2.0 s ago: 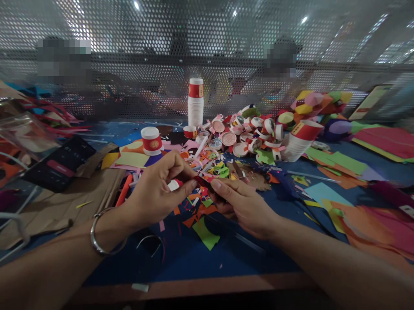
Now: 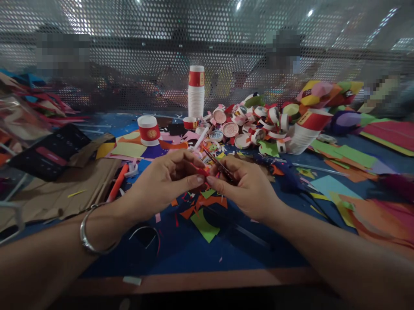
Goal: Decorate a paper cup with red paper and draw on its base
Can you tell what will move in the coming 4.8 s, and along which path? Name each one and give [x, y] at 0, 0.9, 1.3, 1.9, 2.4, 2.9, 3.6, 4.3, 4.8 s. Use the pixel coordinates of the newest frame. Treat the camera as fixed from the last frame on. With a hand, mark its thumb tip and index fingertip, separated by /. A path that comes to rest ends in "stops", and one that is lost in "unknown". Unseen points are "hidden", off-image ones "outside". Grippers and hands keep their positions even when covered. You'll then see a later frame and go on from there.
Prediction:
small metal thread snips: [219, 164] [216, 173] [217, 170] [221, 167] [220, 166] [219, 166] [218, 175] [217, 176] [218, 172]
left hand: [207, 179]/[206, 171] [200, 173]/[198, 171] [205, 174]/[202, 166] [209, 182]/[203, 160] [210, 182]/[202, 153] [206, 177]/[199, 154] [202, 176]/[198, 157] [204, 179]/[198, 160] [205, 176]/[197, 157]

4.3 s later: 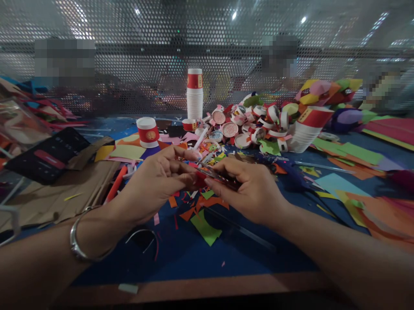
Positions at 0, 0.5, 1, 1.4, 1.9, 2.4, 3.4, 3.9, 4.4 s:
small metal thread snips: [217, 175] [218, 171] [222, 173] [222, 163] [220, 162] [220, 161] [222, 160] [223, 172] [225, 172]
left hand: [203, 178]/[197, 159] [204, 174]/[195, 156] [205, 180]/[201, 153] [205, 179]/[196, 146] [205, 171]/[193, 150] [202, 178]/[192, 149] [203, 174]/[192, 153] stops

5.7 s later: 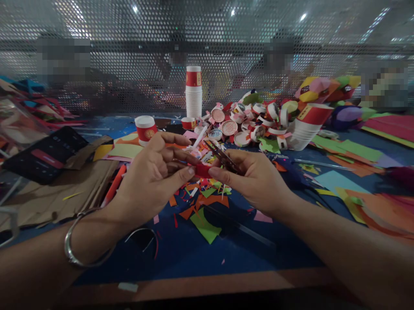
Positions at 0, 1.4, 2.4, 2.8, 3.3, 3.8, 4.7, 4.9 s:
small metal thread snips: [223, 157] [222, 154] [221, 154] [221, 166] [221, 171] [221, 164] [217, 160] [217, 160]
left hand: [200, 169]/[190, 145] [206, 176]/[199, 164] [201, 163]/[195, 160] [199, 165]/[197, 164] [205, 167]/[199, 168] [207, 174]/[198, 165] [203, 172]/[198, 164] [202, 169]/[198, 164]
right hand: [204, 174]/[214, 177] [207, 167]/[214, 173] [205, 172]/[210, 171] [203, 182]/[206, 164] [206, 180]/[203, 174] [203, 175]/[207, 175] stops

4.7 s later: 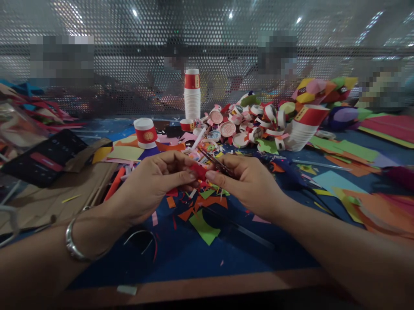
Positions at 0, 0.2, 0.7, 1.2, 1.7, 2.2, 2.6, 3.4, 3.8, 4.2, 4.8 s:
small red paper piece: [199, 171] [199, 171] [198, 172] [199, 173] [199, 174] [195, 175] [196, 175] [198, 179] [199, 171] [197, 170] [195, 165]
small metal thread snips: [215, 162] [215, 162] [214, 163] [215, 165] [215, 164] [215, 168] [215, 176] [214, 177] [217, 169] [212, 165] [210, 167]
left hand: [201, 173]/[196, 166] [200, 171]/[196, 166] [199, 168]/[195, 163] [201, 170]/[200, 167] [201, 173]/[202, 169] [197, 170]/[188, 158] [197, 175]/[187, 160] [201, 175]/[193, 167] [197, 167]/[192, 162] [197, 167]/[193, 164] [189, 161]/[183, 163]
right hand: [202, 174]/[207, 178] [201, 177]/[208, 178] [200, 178]/[205, 179] [199, 180]/[205, 180] [202, 176]/[207, 180] [199, 177]/[200, 174] [192, 189]/[192, 173] [193, 193]/[194, 180] [197, 183]/[199, 168] [199, 177]/[202, 176] [207, 160]/[213, 179]

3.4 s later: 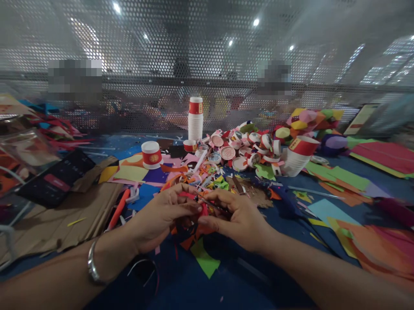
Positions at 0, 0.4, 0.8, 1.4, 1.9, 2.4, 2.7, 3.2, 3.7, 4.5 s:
small red paper piece: [203, 208] [204, 201] [202, 200] [201, 195] stops
small metal thread snips: [218, 207] [221, 200] [216, 195] [215, 198] [209, 197] stops
left hand: [206, 206]/[198, 195] [203, 198]/[198, 192] [203, 198]/[199, 194] [196, 190]/[189, 191] [195, 189]/[191, 189] [197, 191]/[194, 191] [197, 191]/[195, 192] [198, 192]/[195, 192] [197, 192]/[184, 187] [197, 193]/[180, 190]
right hand: [198, 223]/[199, 208] [202, 214]/[204, 196] [204, 207]/[207, 205] [213, 193]/[217, 209] [208, 198]/[217, 214] [209, 199]/[218, 215] [210, 199]/[219, 216] [209, 201]/[221, 217] stops

